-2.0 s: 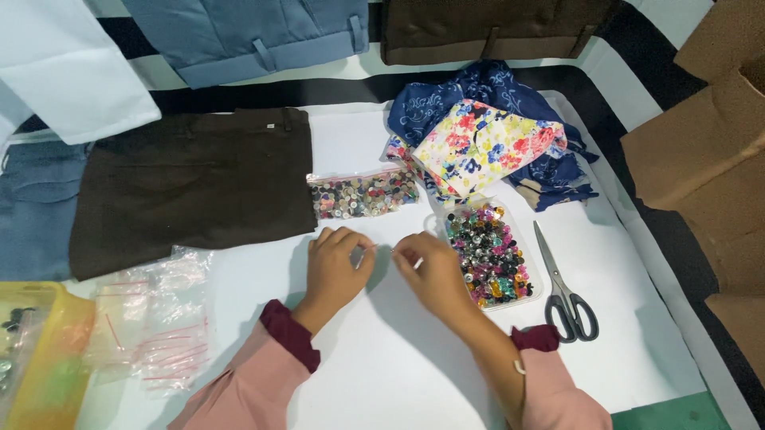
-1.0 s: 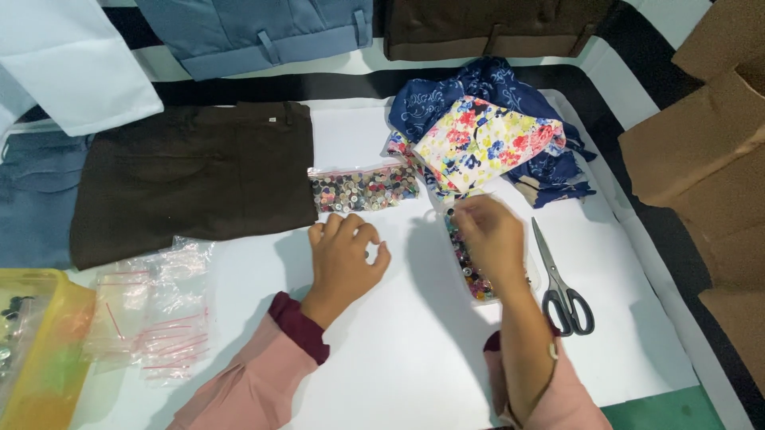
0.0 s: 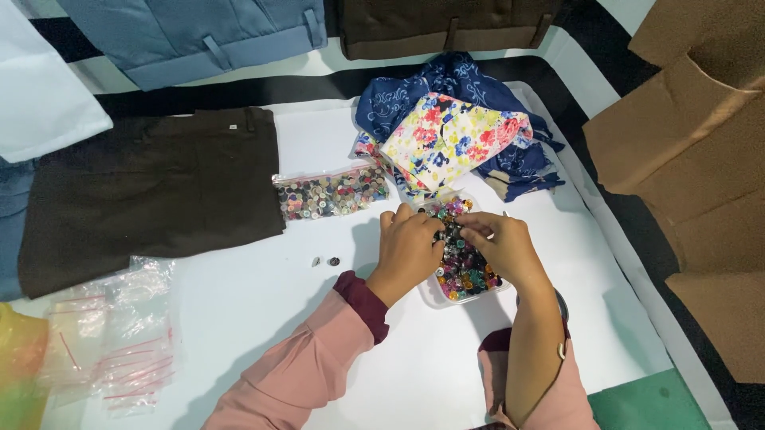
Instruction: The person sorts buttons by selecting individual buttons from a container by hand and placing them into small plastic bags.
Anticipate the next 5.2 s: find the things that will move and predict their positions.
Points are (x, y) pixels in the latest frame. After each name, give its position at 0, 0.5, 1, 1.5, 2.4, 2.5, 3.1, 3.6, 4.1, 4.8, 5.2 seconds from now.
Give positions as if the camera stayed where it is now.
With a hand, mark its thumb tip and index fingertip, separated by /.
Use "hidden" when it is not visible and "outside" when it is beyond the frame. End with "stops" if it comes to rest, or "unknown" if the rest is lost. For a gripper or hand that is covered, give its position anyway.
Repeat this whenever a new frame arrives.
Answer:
round metallic button: hidden hidden hidden hidden (330, 253) (315, 265) (309, 264) (314, 265) stops
small silver button: hidden hidden hidden hidden (363, 255) (346, 265) (331, 258) (332, 261) stops
left hand: (439, 240)/(442, 229) (432, 245)/(445, 230) (445, 250)/(445, 245) (444, 241)/(443, 242) (332, 257)/(331, 248) (315, 272)/(313, 261) (310, 270)/(311, 259) (327, 267)/(328, 250) (441, 285)/(444, 276) (447, 260)/(447, 253) (454, 262)/(455, 255)
right hand: (465, 235)/(458, 220) (466, 241)/(461, 214) (467, 253)/(464, 240) (465, 252)/(462, 244) (365, 260)/(363, 252) (351, 270)/(349, 264) (341, 267)/(337, 256) (364, 260)/(358, 245) (479, 272)/(471, 254) (473, 254)/(466, 237) (475, 258)/(469, 246)

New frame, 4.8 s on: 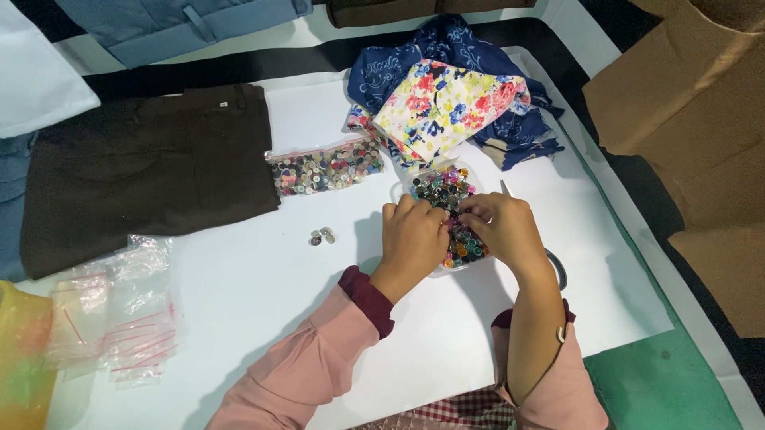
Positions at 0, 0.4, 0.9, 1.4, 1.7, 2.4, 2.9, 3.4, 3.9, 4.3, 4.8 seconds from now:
small silver button: hidden hidden hidden hidden (441, 213) (439, 221) (420, 230) (310, 239) stops
small silver button: hidden hidden hidden hidden hidden hidden (449, 234) (387, 221) (331, 237) stops
left hand: (441, 229)/(442, 222) (448, 230)/(449, 223) (453, 229)/(454, 228) (441, 225)/(438, 224) (435, 221)/(439, 214) (432, 228)/(437, 223) (414, 239)/(420, 231) (305, 249)/(307, 242) stops
right hand: (467, 221)/(460, 205) (469, 225)/(463, 213) (483, 210)/(475, 197) (465, 236)/(460, 221) (466, 221)/(457, 208) (457, 244)/(451, 234) (449, 238)/(445, 230) (390, 224)/(385, 220) (342, 244)/(336, 233) stops

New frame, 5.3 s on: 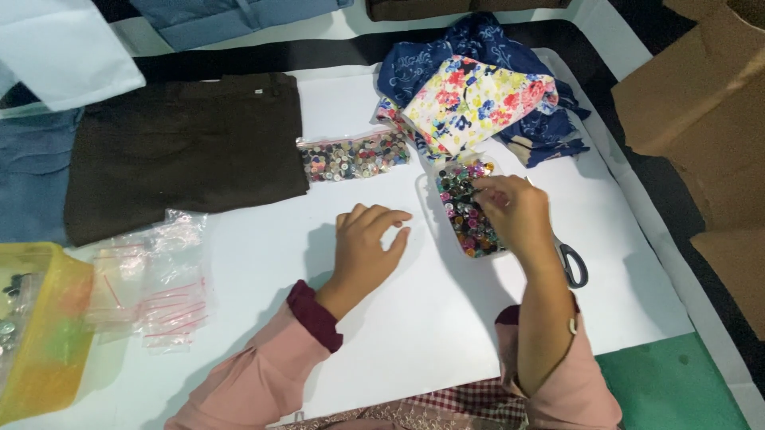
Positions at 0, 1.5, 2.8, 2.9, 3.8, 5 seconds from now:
round metallic button: hidden hidden (474, 211) (475, 206) (341, 233) hidden
round metallic button: hidden hidden (490, 210) (487, 209) (357, 227) hidden
left hand: (404, 231)/(409, 220) (468, 229)/(473, 218) (465, 218)/(474, 210) (466, 212)/(475, 203) (338, 245)/(334, 218) (327, 239)/(329, 211)
right hand: (483, 201)/(475, 185) (493, 232)/(492, 225) (495, 215)/(496, 208) (492, 211)/(491, 207) (364, 238)/(365, 237) (370, 227)/(366, 196)

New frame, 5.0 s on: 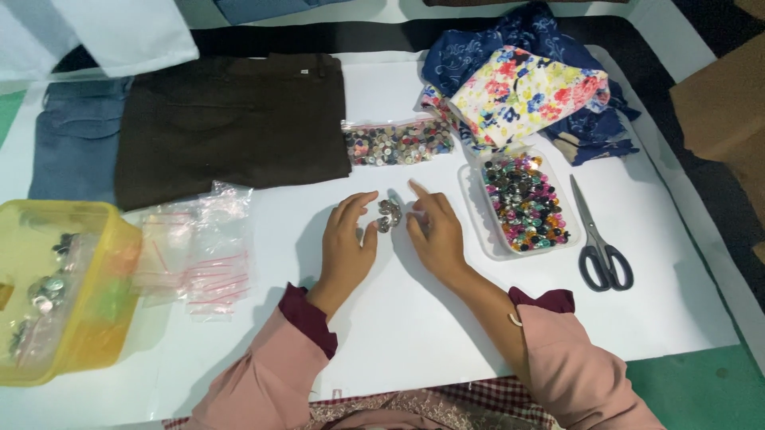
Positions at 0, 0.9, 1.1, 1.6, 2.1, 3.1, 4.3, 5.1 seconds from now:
small clear zip bag: hidden (205, 289) (205, 289) (205, 289) (205, 282) (321, 209) (364, 206) (351, 206)
left hand: (372, 224)/(377, 196) (208, 305)/(189, 274) (212, 304)/(194, 275) (213, 305)/(202, 280) (207, 308)/(193, 279) (328, 211)/(319, 211) (378, 228)/(362, 179) (372, 210)/(345, 186)
right hand: (413, 216)/(412, 184) (231, 276)/(204, 256) (229, 270)/(206, 254) (232, 268)/(209, 255) (227, 273)/(220, 260) (362, 193)/(360, 178) (376, 203)/(368, 194) (393, 197)/(383, 194)

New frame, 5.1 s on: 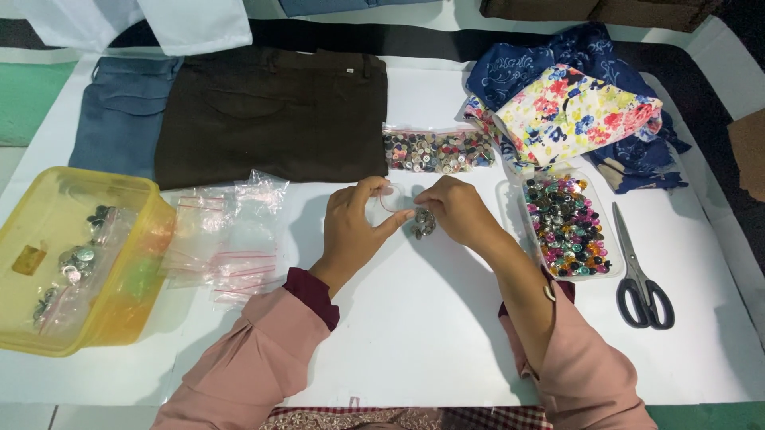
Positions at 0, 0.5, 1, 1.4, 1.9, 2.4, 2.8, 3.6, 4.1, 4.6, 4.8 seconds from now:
right hand: (430, 202)/(420, 198) (423, 212)/(414, 206) (423, 190)/(418, 181) (401, 197)/(401, 181) (430, 215)/(422, 206) (431, 217)/(418, 212) (413, 187)/(415, 173) (422, 223)/(417, 213) (429, 215)/(416, 210) (413, 198)/(402, 182) (440, 200)/(427, 185)

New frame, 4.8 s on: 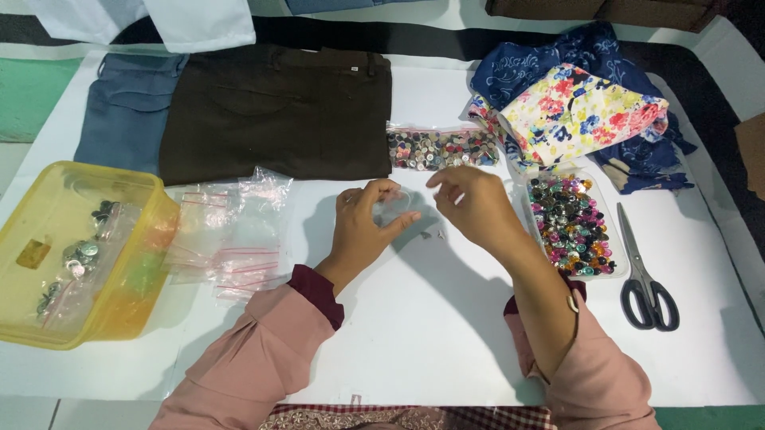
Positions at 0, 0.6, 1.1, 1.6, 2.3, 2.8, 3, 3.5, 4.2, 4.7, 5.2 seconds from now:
small clear zip bag: (393, 207) (388, 206) (400, 207) (405, 210) (365, 240) (224, 262) (131, 263) (66, 234) (85, 235) hidden hidden
left hand: (419, 215)/(398, 190) (415, 207)/(397, 182) (423, 220)/(409, 188) (410, 207)/(413, 179) (369, 259)/(354, 222) (233, 289)/(192, 240) (145, 287)/(76, 240) (45, 230)/(47, 223) (55, 246)/(58, 251) (41, 175)/(48, 170) (400, 163)/(409, 156)
right hand: (444, 198)/(431, 183) (436, 235)/(426, 235) (432, 200)/(425, 194) (425, 213)/(413, 206) (370, 215)/(371, 199) (238, 227)/(237, 224) (132, 269)/(145, 261) (74, 211)/(54, 223) (115, 216)/(121, 224) (108, 195)/(94, 200) (403, 210)/(409, 207)

